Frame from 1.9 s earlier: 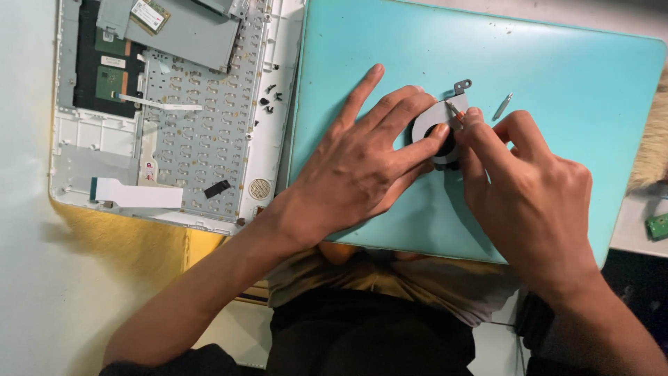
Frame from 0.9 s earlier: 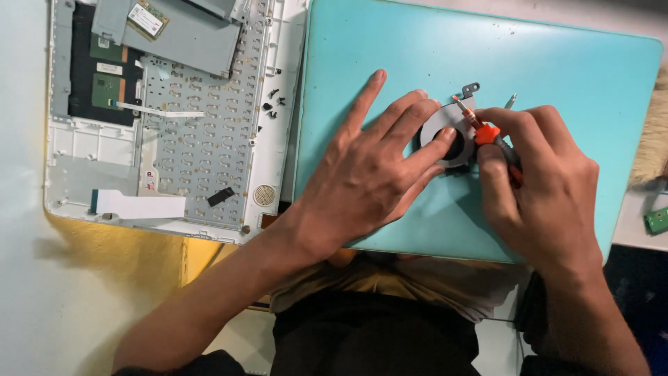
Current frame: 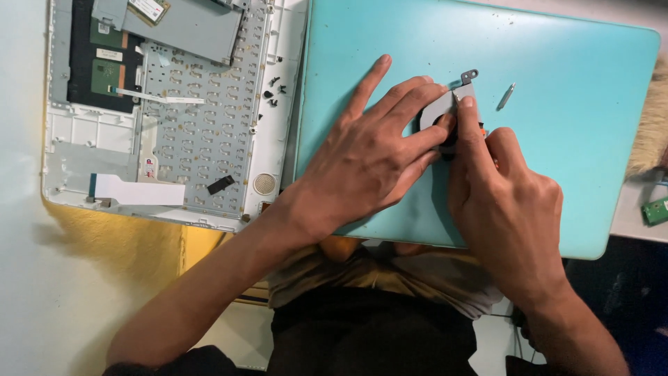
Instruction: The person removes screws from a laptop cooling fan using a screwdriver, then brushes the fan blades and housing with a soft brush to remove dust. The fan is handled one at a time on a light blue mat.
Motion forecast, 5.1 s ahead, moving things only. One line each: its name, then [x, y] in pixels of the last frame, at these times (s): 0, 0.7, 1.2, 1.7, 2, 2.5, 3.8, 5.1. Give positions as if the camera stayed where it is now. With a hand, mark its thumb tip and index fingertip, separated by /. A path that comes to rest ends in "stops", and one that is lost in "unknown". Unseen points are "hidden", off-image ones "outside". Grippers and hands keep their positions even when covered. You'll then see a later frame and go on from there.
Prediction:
silver and black laptop cooling fan: [447, 120] [441, 118] [449, 115] [456, 113] [450, 88] [445, 85] [441, 84] [442, 92]
orange and black screwdriver: [482, 138] [545, 127] [597, 117] [571, 15] [517, 106] [483, 100] [476, 92] [499, 92]
left hand: [431, 144]/[440, 133] [432, 145]/[444, 126] [419, 144]/[451, 112] [443, 162]/[467, 127] [441, 155]/[459, 97] [441, 153]/[455, 96] [443, 147]/[447, 99] [422, 133]/[458, 95]
right hand: [469, 142]/[466, 99] [465, 135]/[467, 91] [590, 134]/[593, 100] [537, 27]/[552, 13] [478, 101]/[484, 92] [469, 99]/[479, 100] [450, 98]/[481, 86] [479, 101]/[486, 97]

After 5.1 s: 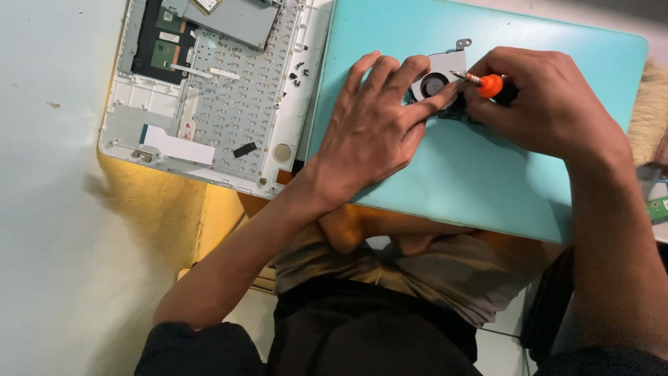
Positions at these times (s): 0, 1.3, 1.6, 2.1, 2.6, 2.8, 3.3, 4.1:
silver and black laptop cooling fan: [440, 80] [434, 84] [432, 88] [431, 88] [433, 82] [434, 86] [427, 74] [420, 71]
orange and black screwdriver: [495, 87] [593, 25] [574, 37] [552, 49] [568, 51] [573, 49] [567, 55] [547, 50]
small piece of black tape: hidden hidden [505, 55] [493, 61] [500, 61] [503, 61] [493, 66] [482, 65]
left hand: [423, 119]/[454, 82] [430, 110]/[436, 102] [425, 92]/[430, 87] [427, 94]/[427, 91] [407, 81]/[409, 81] [407, 83]/[408, 85] [405, 90]/[414, 92] [393, 119]/[396, 113]
right hand: [477, 95]/[483, 92] [510, 41]/[529, 42] [507, 43]/[518, 48] [497, 47]/[542, 46] [504, 48]/[531, 14] [504, 48]/[533, 15] [502, 55]/[509, 15] [489, 56]/[495, 51]

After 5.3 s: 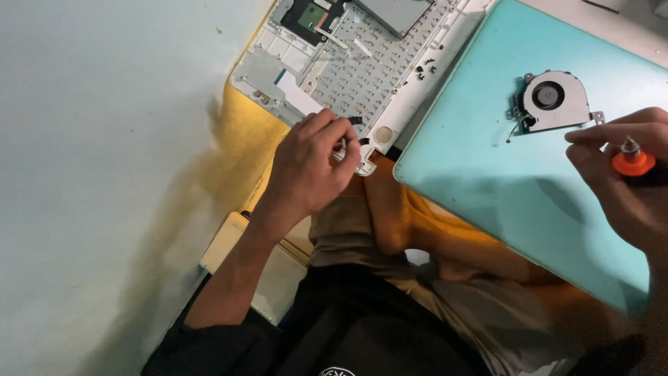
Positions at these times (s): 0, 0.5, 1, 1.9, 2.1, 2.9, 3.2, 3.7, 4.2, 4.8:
silver and black laptop cooling fan: [553, 101] [553, 101] [553, 101] [580, 97] [583, 84] outside outside outside outside outside
orange and black screwdriver: [635, 164] [622, 153] outside [644, 142] stops
small piece of black tape: [363, 141] hidden hidden [357, 105] stops
left hand: [357, 141]/[351, 148] [363, 102]/[347, 110] [427, 111]/[420, 86] [566, 145]/[601, 63] [572, 128]/[602, 44] outside outside outside outside outside
right hand: [575, 145]/[578, 136] [582, 126]/[583, 122] [667, 120]/outside outside outside outside outside outside outside outside

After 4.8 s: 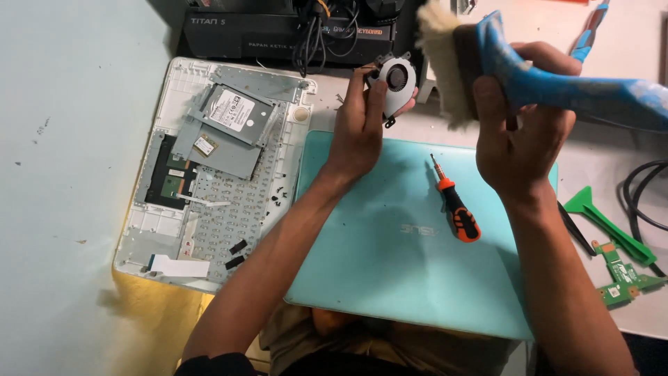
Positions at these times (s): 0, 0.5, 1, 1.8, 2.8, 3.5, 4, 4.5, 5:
silver and black laptop cooling fan: [394, 86] [389, 100] [400, 102] [400, 99] [403, 98] [403, 102] [397, 102] stops
blue-handled paintbrush: [517, 78] [469, 82] [448, 100] [478, 102] [497, 82] [461, 98] [479, 95] [439, 99] [471, 88]
left hand: [383, 81]/[393, 74] [386, 91]/[391, 78] [392, 92]/[394, 80] [392, 87]/[397, 74] [401, 96]/[409, 83] [397, 95]/[403, 83] [396, 96]/[401, 84] [388, 87]/[393, 78] [391, 91]/[396, 82]
right hand: [481, 84]/[497, 64] [437, 98]/[450, 74] [429, 100]/[443, 75] [451, 103]/[468, 76] [466, 94]/[479, 73] [438, 101]/[447, 86] [451, 108]/[453, 88] [428, 101]/[432, 76] [444, 96]/[447, 67]

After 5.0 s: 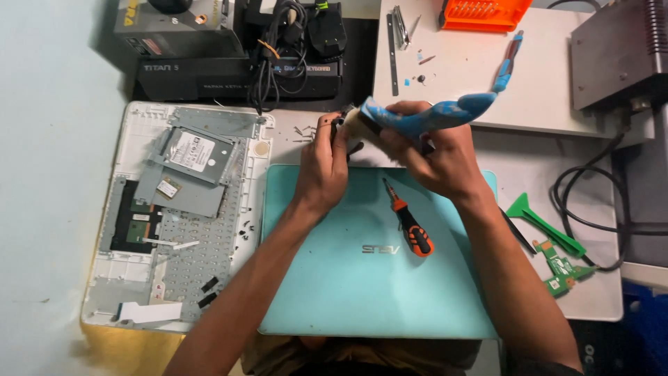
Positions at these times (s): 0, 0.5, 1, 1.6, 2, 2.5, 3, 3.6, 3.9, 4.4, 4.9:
blue-handled paintbrush: [409, 123] [383, 138] [417, 121] [524, 89] [433, 112] [448, 104] [438, 106] [445, 101] [439, 99] [437, 104] [440, 114]
left hand: [341, 128]/[346, 118] [337, 128]/[342, 121] [343, 125]/[351, 117] [327, 116]/[339, 105] [340, 124]/[346, 92] [347, 116]/[352, 105] [334, 110]/[348, 107] [339, 111]/[337, 107] [355, 119]/[348, 108] stops
right hand: [387, 133]/[385, 108] [372, 141]/[374, 119] [392, 133]/[393, 108] [513, 92]/[540, 76] [412, 118]/[423, 101] [424, 109]/[435, 99] [418, 111]/[426, 100] [432, 115]/[436, 104] [425, 113]/[431, 100] [424, 116]/[428, 106] [431, 124]/[432, 105]

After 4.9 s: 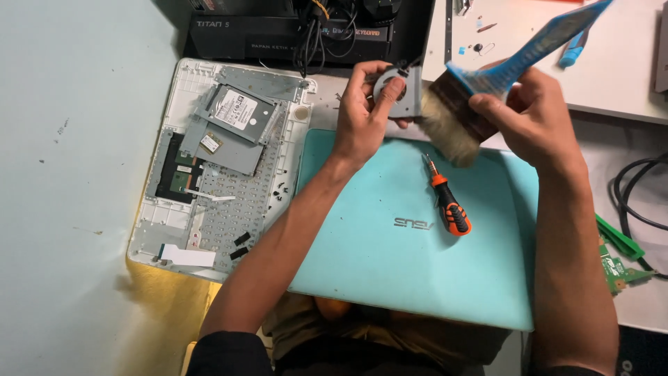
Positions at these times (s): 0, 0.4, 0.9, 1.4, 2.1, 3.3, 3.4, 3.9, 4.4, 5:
silver and black laptop cooling fan: [399, 92] [393, 85] [398, 91] [395, 92] [408, 93] [409, 93] [405, 93] [397, 84] [406, 91] [402, 70]
blue-handled paintbrush: [491, 84] [504, 68] [496, 81] [488, 75] [499, 72] [498, 70] [493, 75] [485, 87] [479, 96] [550, 67]
left hand: [397, 80]/[388, 70] [388, 74]/[385, 65] [398, 78]/[393, 65] [398, 81]/[391, 69] [400, 81]/[403, 71] [404, 89]/[396, 79] [400, 86]/[395, 76] [387, 77]/[384, 84] [400, 87]/[396, 92] [381, 73]/[380, 67]
right hand: [479, 93]/[482, 74] [491, 79]/[496, 72] [483, 97]/[484, 77] [473, 87]/[474, 79] [479, 81]/[485, 79] [479, 79]/[481, 71] [475, 90]/[475, 78] [456, 96]/[474, 73] [448, 99]/[457, 76] [517, 73]/[547, 48]

